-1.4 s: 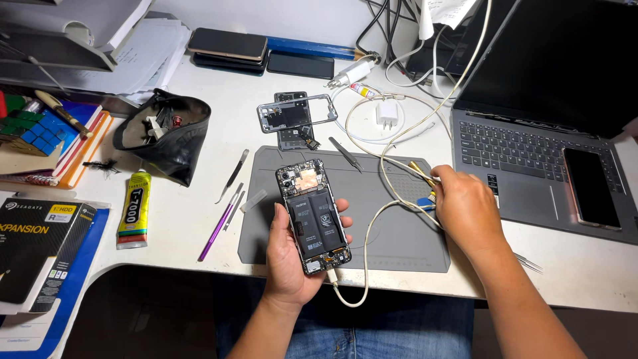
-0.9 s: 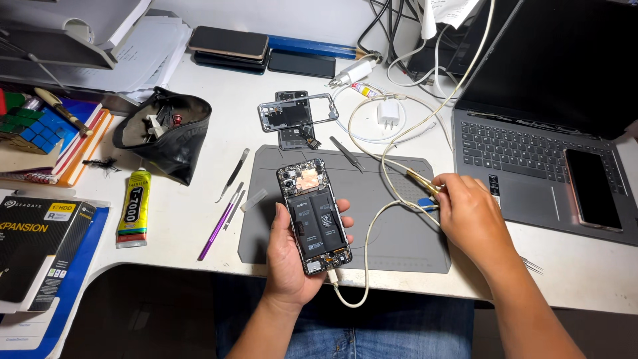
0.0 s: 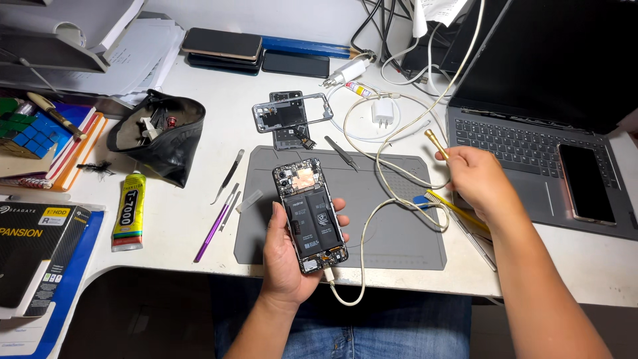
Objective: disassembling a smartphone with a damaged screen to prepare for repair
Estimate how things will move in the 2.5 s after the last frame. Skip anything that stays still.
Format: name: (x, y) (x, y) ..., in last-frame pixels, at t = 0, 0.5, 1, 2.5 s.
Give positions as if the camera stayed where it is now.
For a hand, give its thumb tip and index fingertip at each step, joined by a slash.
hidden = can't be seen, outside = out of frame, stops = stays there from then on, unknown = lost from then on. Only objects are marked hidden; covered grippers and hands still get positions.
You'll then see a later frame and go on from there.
right hand: (455, 159)/(438, 161) (438, 156)/(439, 157) (461, 172)/(454, 165) (454, 170)/(456, 171)

